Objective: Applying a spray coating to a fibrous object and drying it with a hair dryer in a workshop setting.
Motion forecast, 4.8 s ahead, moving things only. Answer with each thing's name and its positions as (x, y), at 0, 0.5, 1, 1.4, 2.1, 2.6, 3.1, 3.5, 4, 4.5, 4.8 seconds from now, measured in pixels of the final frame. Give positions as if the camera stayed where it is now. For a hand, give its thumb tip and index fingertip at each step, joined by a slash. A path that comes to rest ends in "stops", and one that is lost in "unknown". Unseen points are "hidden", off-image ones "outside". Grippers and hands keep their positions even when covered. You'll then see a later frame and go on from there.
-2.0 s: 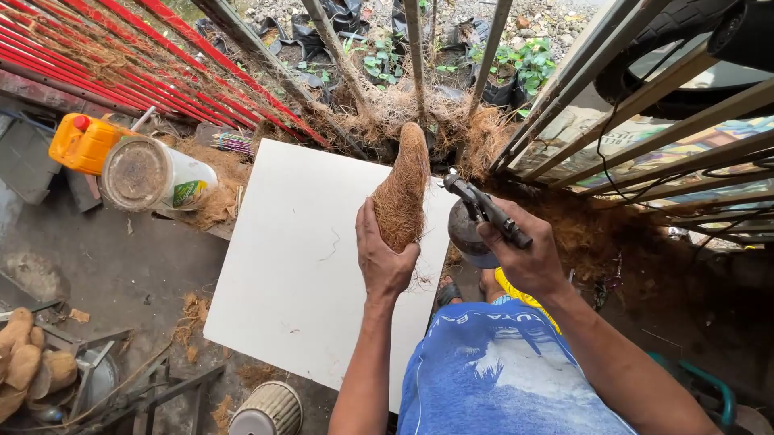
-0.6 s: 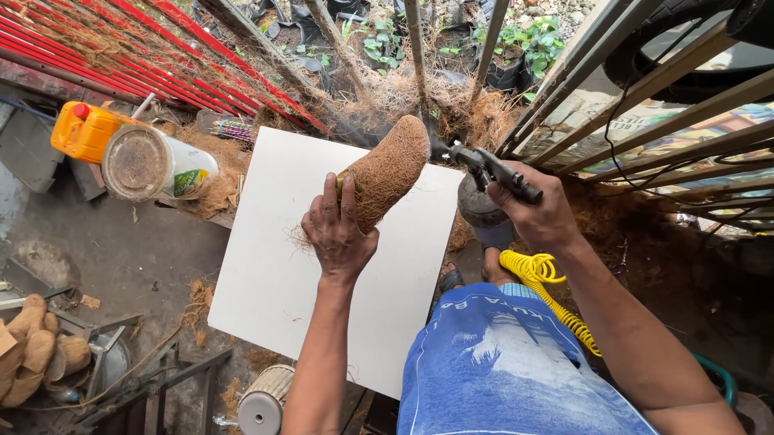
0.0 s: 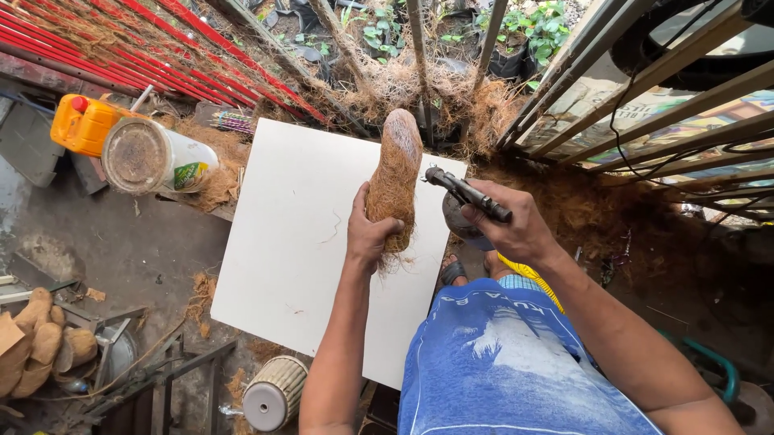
brown fiber-covered shoe form: (394, 184) (402, 180) (401, 179) (403, 172) (406, 169) (406, 181) (410, 182) (412, 185) (412, 194) stops
metal spray gun with canister: (467, 204) (469, 215) (470, 213) (471, 207) (473, 201) (483, 201) (496, 189) (501, 184) (508, 178) (508, 181) (496, 198)
left hand: (398, 225)/(366, 183) (409, 212)/(385, 183) (411, 207)/(383, 179) (416, 209)/(378, 175) (418, 214)/(379, 170) (402, 213)/(404, 184) (398, 221)/(406, 187) (398, 224)/(408, 186) (390, 239)/(399, 200) (392, 245)/(397, 196) (399, 237)/(400, 186)
right hand: (461, 209)/(457, 189) (461, 227)/(458, 204) (460, 224)/(459, 200) (460, 220)/(459, 196) (461, 207)/(459, 188) (473, 208)/(472, 184) (487, 194)/(487, 175) (494, 188)/(493, 171) (499, 178)/(500, 165) (501, 181)/(502, 170) (491, 204)/(488, 186)

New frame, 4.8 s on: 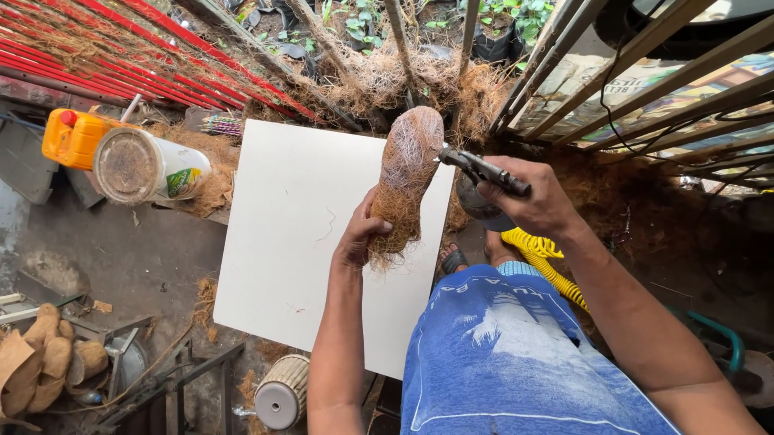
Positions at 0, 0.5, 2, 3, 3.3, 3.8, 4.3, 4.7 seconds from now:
brown fiber-covered shoe form: (403, 182) (397, 166) (389, 144) (386, 151) (379, 156) (372, 168) stops
metal spray gun with canister: (483, 181) (475, 175) (461, 192) (473, 173) (467, 186) (480, 172) (475, 177) (453, 190)
left hand: (389, 228)/(388, 177) (401, 216)/(367, 167) (394, 198)/(355, 146) (364, 199)/(370, 148) (350, 202)/(372, 154) (341, 204)/(373, 169) (344, 196)/(374, 175) (352, 193)/(383, 175)
right hand: (477, 188)/(473, 170) (467, 178)/(465, 162) (450, 197)/(451, 182) (465, 176)/(468, 159) (454, 190)/(457, 176) (465, 173)/(471, 161) (465, 183)/(468, 171) (444, 192)/(446, 187)

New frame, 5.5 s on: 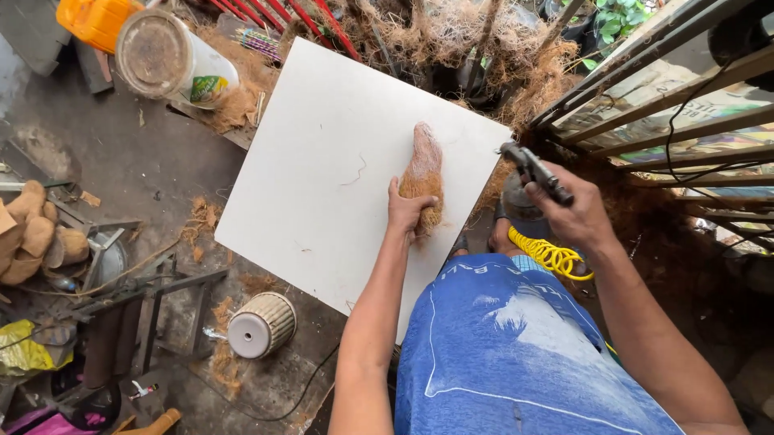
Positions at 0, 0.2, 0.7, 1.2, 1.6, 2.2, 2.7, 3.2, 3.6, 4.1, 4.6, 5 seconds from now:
brown fiber-covered shoe form: (422, 181) (438, 177) (493, 156) (513, 155) (512, 170) (470, 148) (420, 121) (423, 124) (420, 125) (417, 125) (411, 122) (421, 127)
metal spray gun with canister: (527, 182) (507, 195) (537, 172) (563, 167) (557, 174) (587, 172) (526, 203) (510, 194) (518, 191) (527, 193) (524, 206) (534, 192)
left hand: (441, 200)/(396, 176) (441, 200)/(418, 176) (485, 207)/(476, 153) (495, 186)/(497, 159) (495, 187)/(486, 165) (465, 173)/(451, 148) (445, 144)/(400, 135) (449, 150)/(404, 140) (446, 150)/(401, 140) (436, 147)/(392, 139) (434, 145)/(390, 139) (438, 154)/(402, 138)
right hand: (523, 185)/(527, 168) (503, 195)/(506, 175) (521, 168)/(532, 150) (543, 162)/(533, 161) (541, 190)/(546, 156) (577, 170)/(582, 174) (513, 213)/(516, 194) (489, 200)/(498, 183) (500, 196)/(509, 182) (509, 197)/(515, 186) (503, 210)/(511, 199) (518, 200)/(526, 185)

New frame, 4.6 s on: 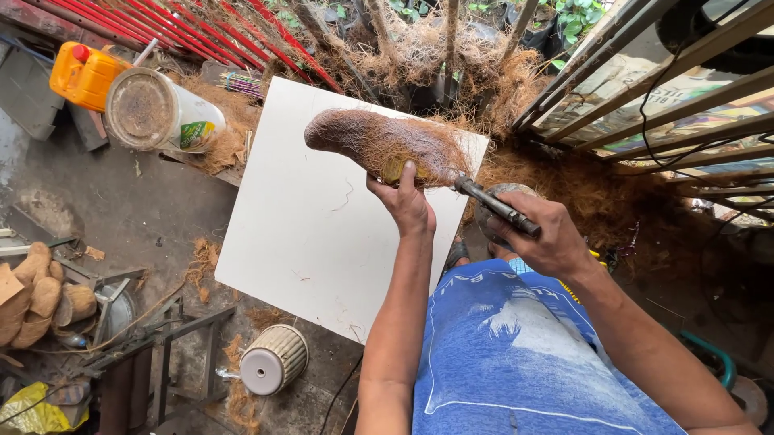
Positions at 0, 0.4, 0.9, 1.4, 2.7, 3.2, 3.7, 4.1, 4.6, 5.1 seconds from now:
brown fiber-covered shoe form: (387, 144) (397, 147) (399, 158) (398, 165) (415, 188) (431, 194) (430, 199) (427, 200) (435, 214) (451, 235)
metal spray gun with canister: (501, 210) (508, 196) (510, 202) (519, 193) (517, 185) (504, 200) (513, 189) (529, 173) outside outside
left hand: (411, 163)/(370, 162) (416, 171)/(380, 159) (401, 190)/(380, 159) (393, 195)/(380, 159) (401, 196)/(418, 180) (416, 191)/(428, 166) (416, 200)/(428, 174) (412, 199)/(428, 172) (411, 215)/(420, 178) (431, 246)/(423, 208)
right hand: (482, 217)/(488, 205) (495, 205)/(500, 190) (497, 218)/(500, 200) (510, 212)/(510, 189) (518, 205)/(512, 174) (497, 221)/(491, 192) (504, 199)/(500, 171) (527, 173)/(531, 157) outside outside

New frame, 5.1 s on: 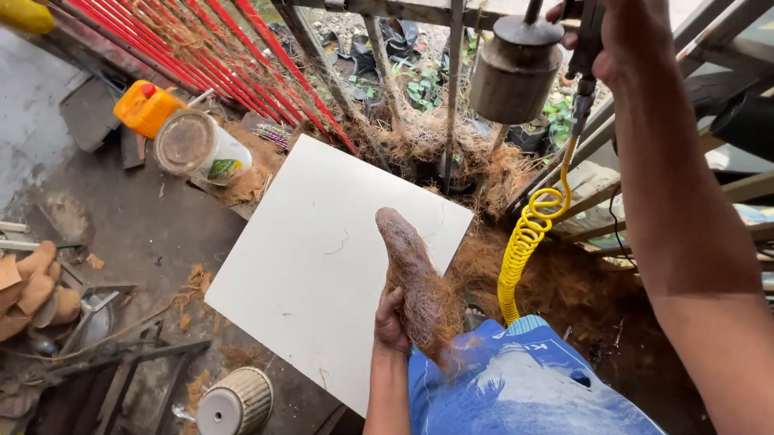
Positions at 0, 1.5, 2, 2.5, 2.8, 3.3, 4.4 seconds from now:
brown fiber-covered shoe form: (418, 286) (420, 283) (336, 354) (328, 364) (304, 419) outside outside
black hair dryer: (744, 118) hidden hidden (380, 265) (295, 379) outside outside
left hand: (398, 292)/(399, 259) (408, 291)/(398, 259) (310, 365)/(302, 316) (322, 388)/(315, 355) outside/(297, 408) outside outside

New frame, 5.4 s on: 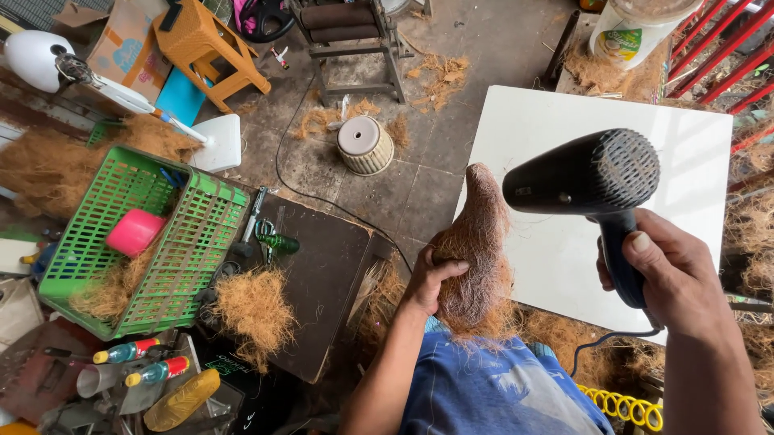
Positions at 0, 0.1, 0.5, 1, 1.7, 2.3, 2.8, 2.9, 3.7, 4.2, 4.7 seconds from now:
brown fiber-covered shoe form: (474, 254) (475, 254) (477, 252) (475, 252) (477, 249) (484, 256) (481, 261) (481, 260) (487, 270) (479, 265) (481, 265)
black hair dryer: (589, 176) (596, 175) (587, 194) (609, 170) (590, 178) (629, 153) (607, 169) (604, 174) (625, 159) (601, 192) (632, 161)
left hand: (466, 268)/(468, 237) (466, 267)/(467, 236) (469, 265)/(470, 236) (467, 266)/(467, 243) (466, 263)/(466, 238) (469, 268)/(471, 244) (463, 271)/(474, 240) (461, 270)/(477, 239) (467, 281)/(483, 251) (460, 274)/(473, 244) (460, 276)/(473, 244)
right hand: (630, 242)/(604, 244) (637, 239)/(608, 239) (639, 254)/(616, 267) (656, 234)/(616, 219) (636, 240)/(594, 229) (669, 217)/(622, 203) (654, 226)/(609, 216) (654, 228)/(607, 219) (676, 219)/(621, 211) (664, 247)/(609, 234) (682, 224)/(632, 210)

